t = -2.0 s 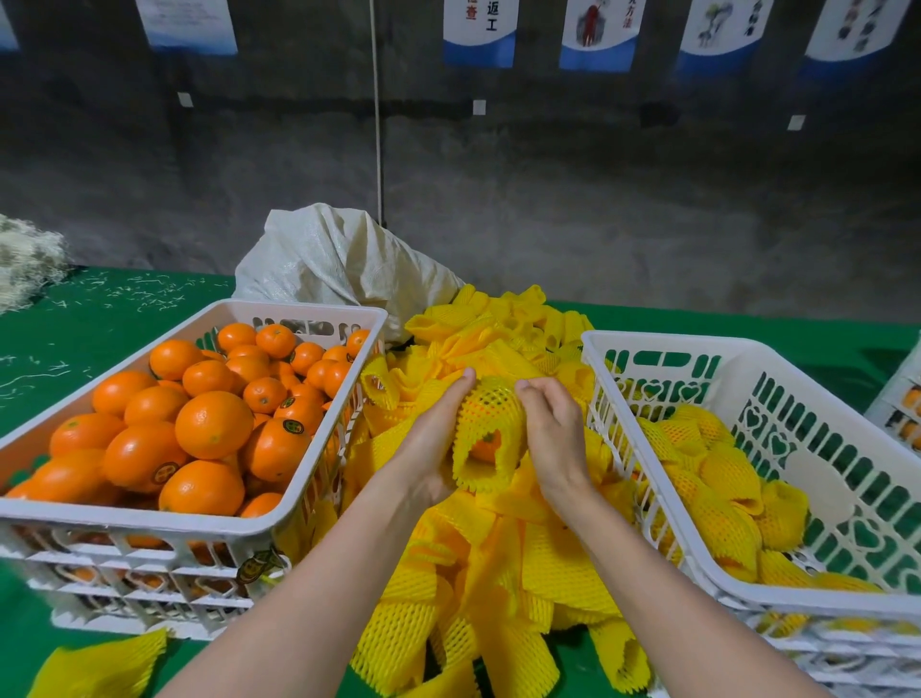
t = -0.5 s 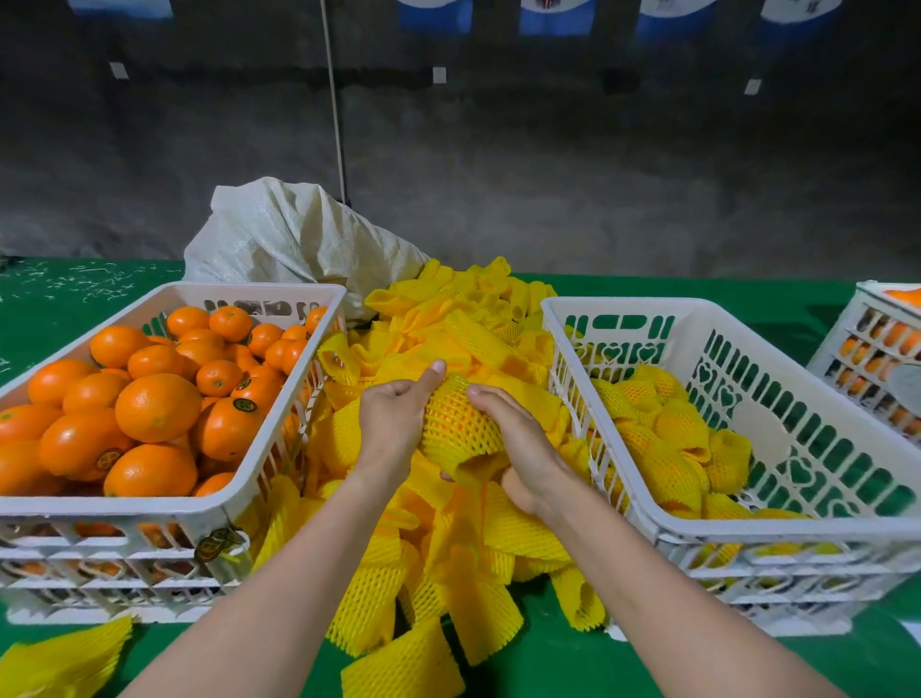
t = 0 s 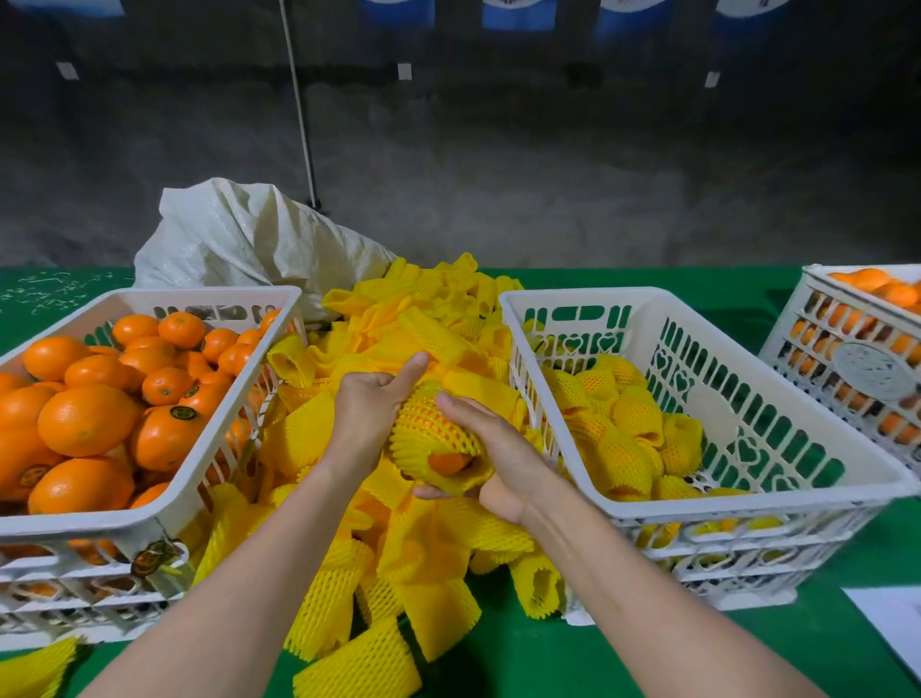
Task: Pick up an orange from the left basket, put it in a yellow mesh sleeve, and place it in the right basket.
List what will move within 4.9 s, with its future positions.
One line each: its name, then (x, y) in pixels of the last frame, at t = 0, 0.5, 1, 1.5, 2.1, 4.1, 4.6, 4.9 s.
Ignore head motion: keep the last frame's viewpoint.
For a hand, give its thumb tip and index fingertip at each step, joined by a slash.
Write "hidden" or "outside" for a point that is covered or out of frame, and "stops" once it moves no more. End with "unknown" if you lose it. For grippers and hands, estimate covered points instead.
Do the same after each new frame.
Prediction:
orange in yellow mesh sleeve: (435, 438) (566, 369) (599, 343) (573, 372) (581, 379) stops
yellow mesh sleeve: hidden hidden hidden hidden hidden (329, 442) (300, 441) (317, 424)
left hand: (425, 354)/(384, 401) (501, 339)/(519, 342) (565, 373)/(579, 372) (566, 368)/(576, 363) (375, 380)/(389, 372) unknown
right hand: (428, 401)/(416, 396) (568, 353)/(567, 335) (577, 349)/(606, 327) (555, 368)/(554, 349) (425, 395)/(421, 372) (325, 361)/(349, 385) (289, 354)/(303, 392) (312, 349)/(301, 357)

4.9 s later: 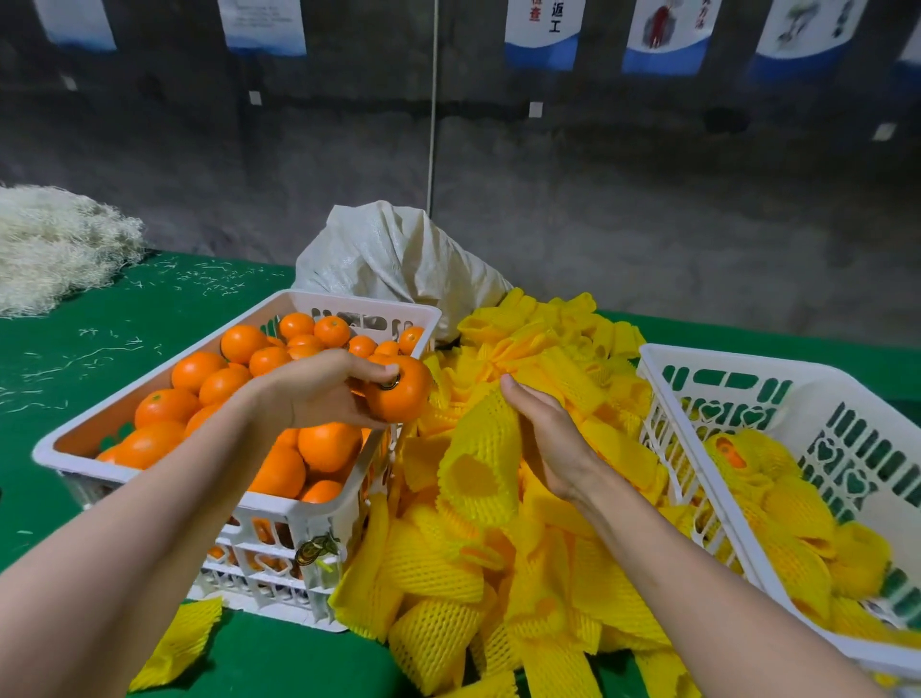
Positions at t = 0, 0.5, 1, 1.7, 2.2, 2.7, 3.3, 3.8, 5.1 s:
orange: hidden (481, 398) (516, 410) (507, 409) (536, 443) (524, 433) (533, 451) (543, 456) (552, 458)
yellow mesh sleeve: (482, 458) (473, 486) (545, 470) (505, 456) (551, 458) (530, 439) (539, 457) (543, 456) (553, 455)
right hand: (490, 383)/(472, 387) (491, 428)/(480, 417) (549, 406)/(542, 408) (548, 422)/(542, 421) (549, 388)/(556, 412) (554, 385)/(523, 415) (557, 400)/(533, 420) (558, 413)/(535, 429) (592, 408)/(595, 406)

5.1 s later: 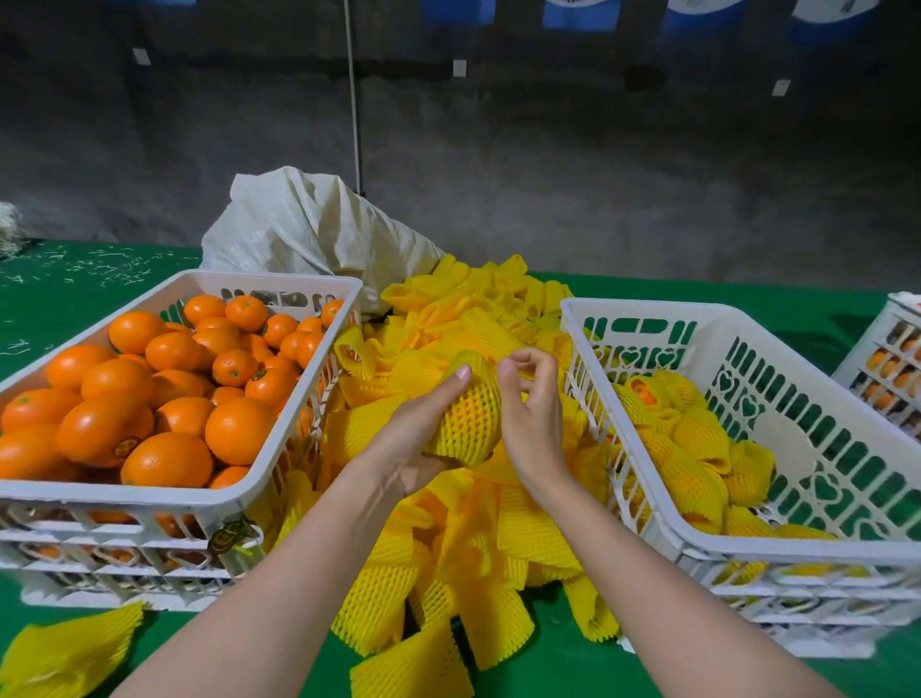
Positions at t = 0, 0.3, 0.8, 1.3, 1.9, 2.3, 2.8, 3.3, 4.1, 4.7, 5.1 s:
orange: (465, 413) (472, 410) (642, 349) (718, 445) (768, 486) stops
yellow mesh sleeve: (465, 410) (472, 405) (639, 345) (709, 440) (768, 486) stops
orange: (240, 430) (240, 430) (240, 430) (240, 430) (240, 430) (240, 430) (240, 430) (240, 430) (300, 364) (408, 389) (410, 378)
yellow mesh sleeve: hidden hidden hidden hidden hidden (489, 426) (419, 446) (309, 409) (391, 433) (497, 456) (479, 447)
left hand: (474, 372)/(491, 385) (457, 358)/(488, 379) (597, 347)/(619, 341) (700, 439)/(702, 434) (539, 388)/(548, 393) (420, 430)/(424, 430) (423, 420)/(426, 411) (282, 368)/(288, 372) (292, 353)/(324, 342) (402, 352)/(420, 366) (425, 383)/(417, 360)
right hand: (499, 361)/(502, 359) (465, 405)/(471, 375) (618, 365)/(655, 315) (725, 465)/(727, 431) (615, 382)/(607, 381) (499, 463)/(502, 447) (436, 424)/(428, 376) (350, 387)/(359, 384) (397, 388)/(391, 373) (480, 410)/(480, 399) (472, 402)/(463, 391)

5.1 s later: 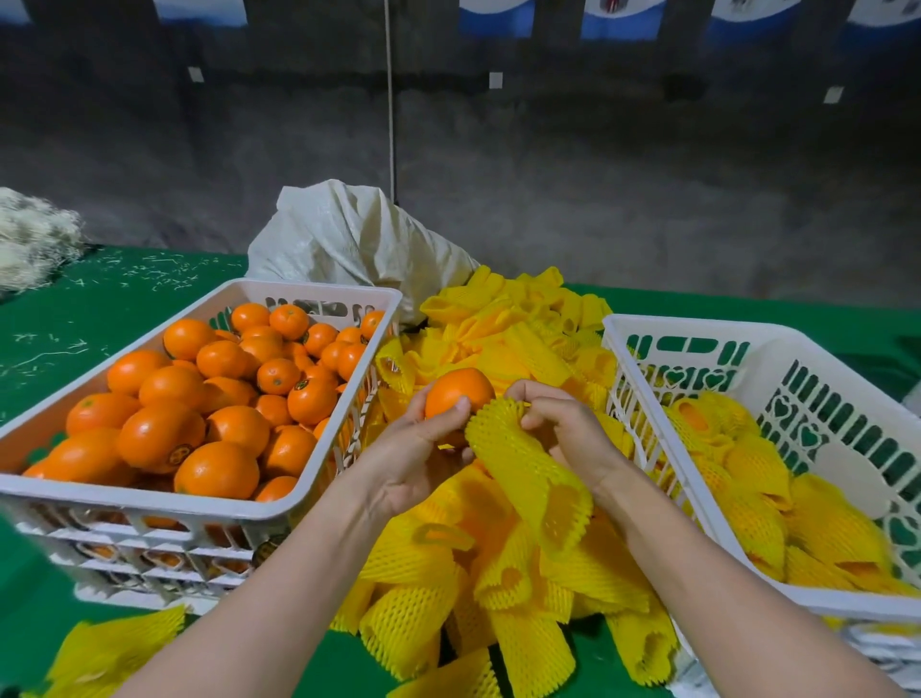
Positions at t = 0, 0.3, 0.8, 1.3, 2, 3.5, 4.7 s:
orange: (459, 399) (462, 413) (470, 408) (459, 421) (464, 424) (501, 441) (530, 449)
yellow mesh sleeve: (528, 472) (515, 467) (462, 452) (448, 448) (469, 427) (498, 456) (532, 454)
left hand: (473, 404)/(462, 378) (477, 415)/(468, 380) (458, 399)/(469, 397) (430, 395)/(465, 405) (436, 375)/(506, 411) (507, 396)/(528, 417) (518, 389)/(569, 412)
right hand: (520, 425)/(514, 414) (496, 426)/(494, 415) (476, 403)/(494, 430) (475, 387)/(492, 420) (510, 375)/(517, 413) (529, 380)/(541, 418) (516, 459)/(538, 388)

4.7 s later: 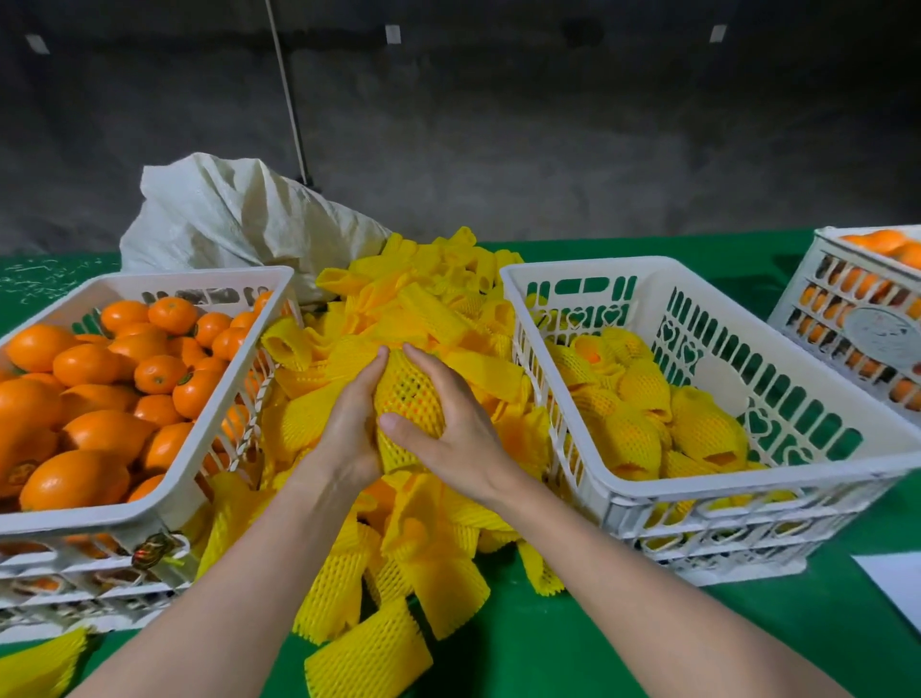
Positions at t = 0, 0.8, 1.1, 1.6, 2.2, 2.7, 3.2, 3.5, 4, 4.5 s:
orange: (407, 403) (621, 301) (629, 359) (625, 363) (634, 380) (634, 380) (634, 380) hidden hidden hidden
yellow mesh sleeve: (407, 407) (619, 301) (625, 358) (626, 363) (631, 378) (631, 378) (631, 378) hidden hidden hidden
orange: (17, 453) (17, 453) (17, 453) (17, 453) (17, 453) (17, 453) (17, 453) (17, 453) (3, 439) (212, 371)
yellow mesh sleeve: hidden hidden hidden hidden hidden (369, 378) (309, 409) (225, 414) (252, 427) (276, 408)
left hand: (389, 346)/(436, 361) (591, 334)/(584, 303) (618, 381)/(620, 340) (602, 369)/(610, 358) (352, 400)/(370, 381) (333, 400)/(327, 365) (318, 417)/(295, 390) (210, 376)/(203, 391) (64, 418)/(43, 401) (193, 329)/(236, 340)
right hand: (382, 414)/(402, 342) (596, 313)/(615, 273) (622, 376)/(617, 320) (594, 366)/(587, 325) (440, 429)/(415, 396) (402, 363)/(397, 342) (305, 392)/(328, 385) (231, 375)/(275, 386) (259, 376)/(246, 363) (251, 348)/(243, 362)

